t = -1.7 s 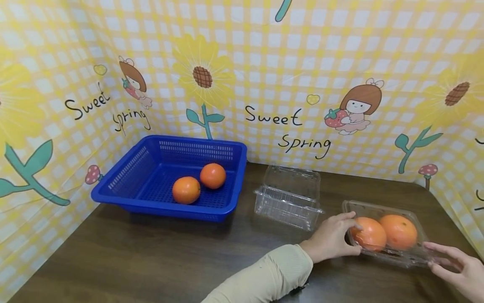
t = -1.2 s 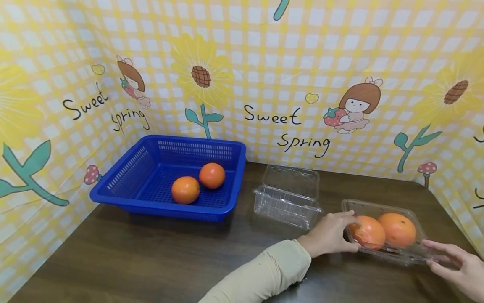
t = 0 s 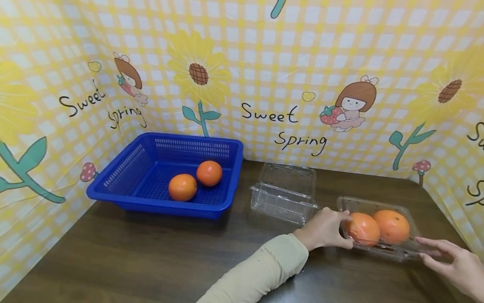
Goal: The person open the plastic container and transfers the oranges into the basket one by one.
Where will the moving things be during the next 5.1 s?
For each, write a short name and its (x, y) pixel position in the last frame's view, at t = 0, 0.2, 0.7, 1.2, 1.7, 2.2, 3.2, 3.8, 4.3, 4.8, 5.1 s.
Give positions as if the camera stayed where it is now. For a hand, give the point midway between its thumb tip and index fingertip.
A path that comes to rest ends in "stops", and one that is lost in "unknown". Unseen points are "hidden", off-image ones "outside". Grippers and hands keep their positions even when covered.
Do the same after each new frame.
left hand: (343, 229) (343, 229) (341, 228) (338, 233) (338, 237) (339, 240) (340, 238) stops

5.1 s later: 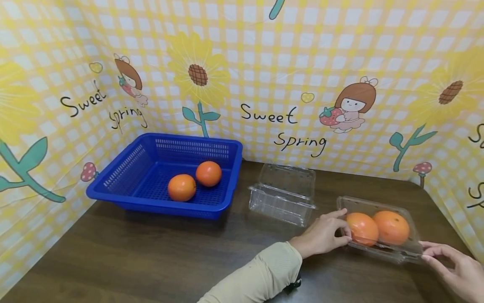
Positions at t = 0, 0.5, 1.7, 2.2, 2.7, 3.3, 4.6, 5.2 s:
clear plastic clamshell container: (379, 229) (379, 228) (380, 228) (384, 227) (383, 224) (384, 221) (381, 213) (380, 211)
left hand: (339, 237) (338, 237) (342, 232) (348, 220) (351, 207) (351, 193) (346, 168) (343, 172)
right hand: (410, 254) (413, 254) (416, 248) (424, 237) (427, 221) (429, 207) (418, 177) (416, 177)

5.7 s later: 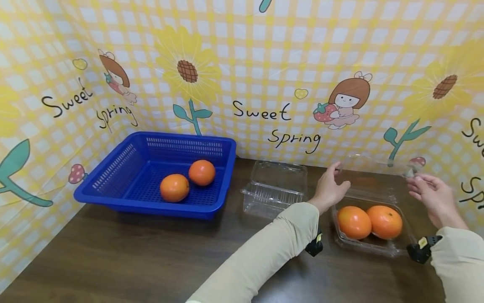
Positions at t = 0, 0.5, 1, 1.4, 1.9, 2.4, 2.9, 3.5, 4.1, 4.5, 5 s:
left hand: (335, 171) (332, 177) (330, 181) (329, 184) (327, 186) (328, 189) (327, 191) (327, 190) (329, 187) (336, 186) (346, 192)
right hand: (403, 176) (397, 180) (390, 184) (389, 186) (389, 188) (390, 191) (388, 196) (387, 207) (389, 214) (391, 218) (391, 219)

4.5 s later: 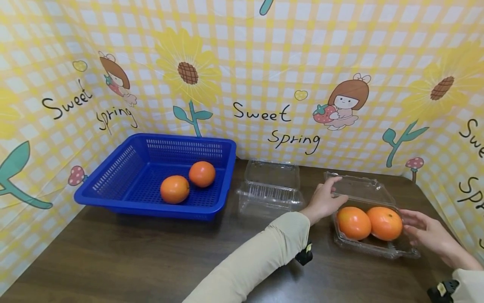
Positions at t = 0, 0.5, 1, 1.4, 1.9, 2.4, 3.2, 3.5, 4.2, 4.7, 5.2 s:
left hand: (336, 186) (346, 193) (352, 201) (352, 204) (352, 212) (353, 216) (353, 220) (353, 219) (352, 221) stops

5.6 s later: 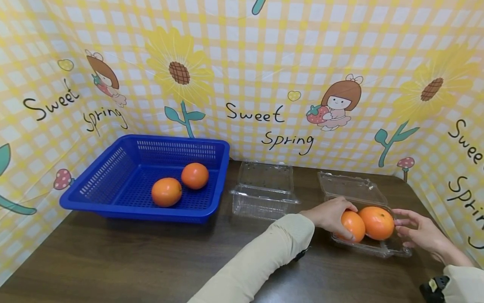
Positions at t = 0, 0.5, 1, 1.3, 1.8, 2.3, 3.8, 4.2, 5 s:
orange: (350, 226) (351, 223) (353, 219) (353, 216) (357, 212) (355, 205) (299, 193) (279, 175) (246, 152)
left hand: (346, 224) (346, 219) (348, 216) (349, 213) (351, 209) (349, 201) (294, 188) (274, 169) (241, 146)

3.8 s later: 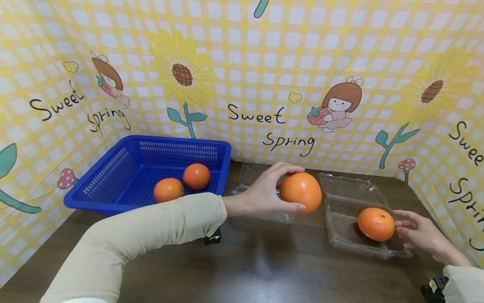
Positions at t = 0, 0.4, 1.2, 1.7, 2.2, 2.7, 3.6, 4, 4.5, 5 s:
orange: (300, 193) (280, 175) (247, 152) (231, 142) (215, 131) (193, 128) (168, 144) (168, 152) (168, 161) (166, 168)
left hand: (295, 188) (275, 169) (243, 146) (226, 137) (210, 126) (189, 123) (164, 137) (164, 146) (164, 154) (164, 160)

